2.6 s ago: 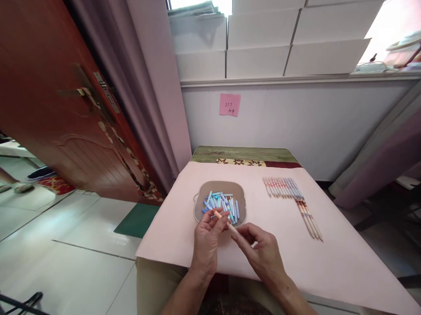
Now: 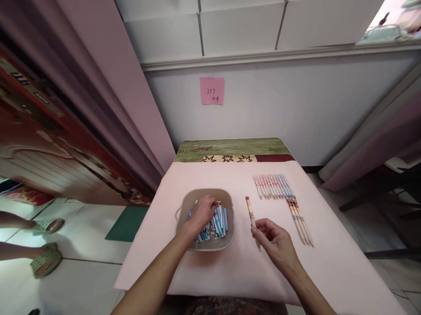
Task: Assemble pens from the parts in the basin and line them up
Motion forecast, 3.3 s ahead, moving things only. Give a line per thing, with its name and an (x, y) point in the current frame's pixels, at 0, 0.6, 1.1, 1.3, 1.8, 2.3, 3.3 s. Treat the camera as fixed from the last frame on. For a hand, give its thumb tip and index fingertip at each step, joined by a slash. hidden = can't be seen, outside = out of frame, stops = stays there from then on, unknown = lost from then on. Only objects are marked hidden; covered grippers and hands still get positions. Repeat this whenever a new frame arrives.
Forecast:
cream pen with red-brown top: (253, 221) (245, 226) (242, 226) (242, 228) (244, 230) (251, 228) (295, 215)
right hand: (254, 230)/(254, 232) (246, 235)/(247, 240) (247, 242)/(247, 247) (248, 244)/(248, 249) (248, 244)/(248, 250) (255, 239)/(256, 243) (297, 224)/(299, 227)

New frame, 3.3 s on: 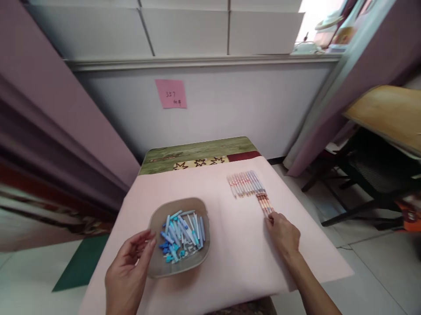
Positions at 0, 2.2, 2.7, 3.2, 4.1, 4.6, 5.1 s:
taupe plastic basin of pen parts: (179, 236) (179, 236) (185, 235) (188, 233) stops
left hand: (154, 242)/(148, 233) (141, 251)/(143, 241) (136, 255)/(137, 245) (138, 254)/(140, 245) (178, 235)/(186, 235) (183, 228)/(192, 225) (181, 233)/(189, 234)

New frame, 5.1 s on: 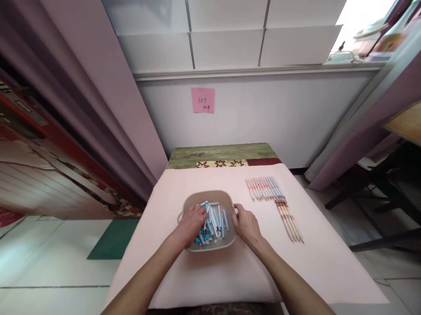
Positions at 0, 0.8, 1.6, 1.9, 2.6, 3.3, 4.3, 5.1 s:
left hand: (204, 220)/(211, 222) (213, 221)/(219, 221) (185, 223)/(183, 213) (182, 220)/(179, 213) (195, 216)/(201, 214) (206, 213)/(206, 214) (206, 219)/(206, 217) (202, 212)/(202, 209)
right hand: (236, 214)/(234, 207) (241, 211)/(241, 207) (211, 223)/(213, 219) (221, 210)/(223, 211) (234, 204)/(239, 209) (242, 210)/(246, 217) (208, 219)/(208, 220) (208, 223)/(209, 225)

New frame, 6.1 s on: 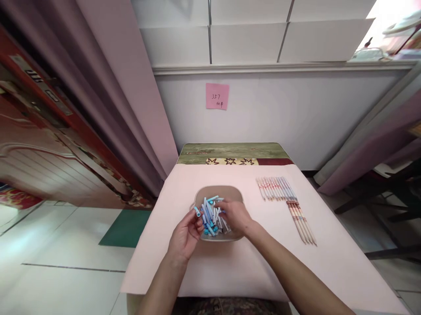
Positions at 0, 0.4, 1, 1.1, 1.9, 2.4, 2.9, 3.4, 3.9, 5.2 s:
taupe plastic basin of pen parts: (220, 213) (220, 213) (219, 217) (217, 224) (226, 241) stops
turquoise patterned pen barrel: (197, 211) (190, 212) (200, 215) (200, 218) (204, 231) (194, 240) (192, 243) (197, 243) (198, 242) (204, 251)
left hand: (197, 211)/(197, 208) (191, 212)/(192, 208) (200, 217)/(200, 213) (201, 220)/(201, 216) (205, 234)/(205, 230) (195, 242)/(195, 236) (196, 242)/(194, 240) (199, 243)/(198, 239) (201, 243)/(199, 241) (210, 254)/(207, 249)
right hand: (222, 213)/(216, 209) (229, 210)/(229, 210) (246, 220)/(243, 214) (247, 225)/(243, 219) (229, 237)/(229, 229) (243, 216)/(241, 214) (219, 239)/(219, 234) (227, 222)/(227, 226) (228, 232)/(230, 232) (215, 236)/(219, 235)

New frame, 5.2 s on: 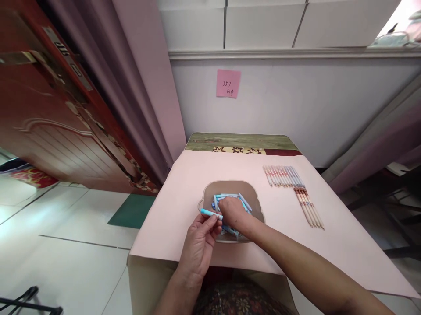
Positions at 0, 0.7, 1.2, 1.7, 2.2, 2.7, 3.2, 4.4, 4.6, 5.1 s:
turquoise patterned pen barrel: (211, 214) (219, 216) (226, 210) (233, 212) (206, 203) (208, 213) (201, 208) (208, 211) (205, 210) (205, 212)
pale blue pen tube: hidden hidden hidden hidden hidden hidden hidden (256, 193) (253, 190) (228, 204)
left hand: (217, 217)/(214, 214) (222, 218)/(219, 215) (231, 212)/(228, 211) (237, 214)/(235, 213) (205, 206)/(207, 203) (211, 214)/(211, 212) (206, 210)/(205, 206) (214, 217)/(213, 210) (209, 216)/(208, 210) (208, 216)/(209, 211)
right hand: (220, 210)/(224, 211) (239, 205)/(237, 201) (248, 214)/(246, 209) (249, 217)/(245, 216) (258, 198)/(257, 198) (259, 202)/(261, 195) (255, 194)/(256, 189) (266, 189)/(262, 189) (259, 195)/(258, 192) (237, 204)/(234, 200)

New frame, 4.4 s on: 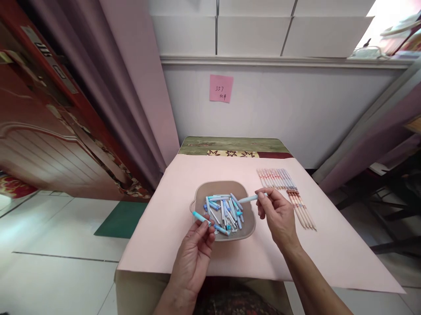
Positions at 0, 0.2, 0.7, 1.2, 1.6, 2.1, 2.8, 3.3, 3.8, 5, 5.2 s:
turquoise patterned pen barrel: (202, 219) (198, 218) (198, 220) (193, 219) (199, 223) (197, 219) (207, 217) (213, 205) (196, 187) stops
pale blue pen tube: (249, 199) (247, 196) (223, 211) (221, 215) (221, 215) (221, 215) hidden hidden hidden hidden hidden
left hand: (209, 226)/(207, 218) (203, 225)/(202, 218) (202, 224)/(202, 219) (196, 222)/(198, 218) (201, 224)/(201, 223) (202, 223)/(203, 218) (213, 222)/(212, 216) (218, 210)/(217, 206) (199, 188)/(201, 186) stops
right hand: (259, 195)/(256, 194) (253, 200)/(252, 197) (232, 210)/(229, 205) (242, 214)/(238, 213) (236, 212)/(234, 209) (235, 209)/(230, 203) (227, 223)/(226, 219) (237, 198)/(233, 195) (245, 183)/(247, 190) (235, 191)/(232, 193) (227, 200)/(224, 201)

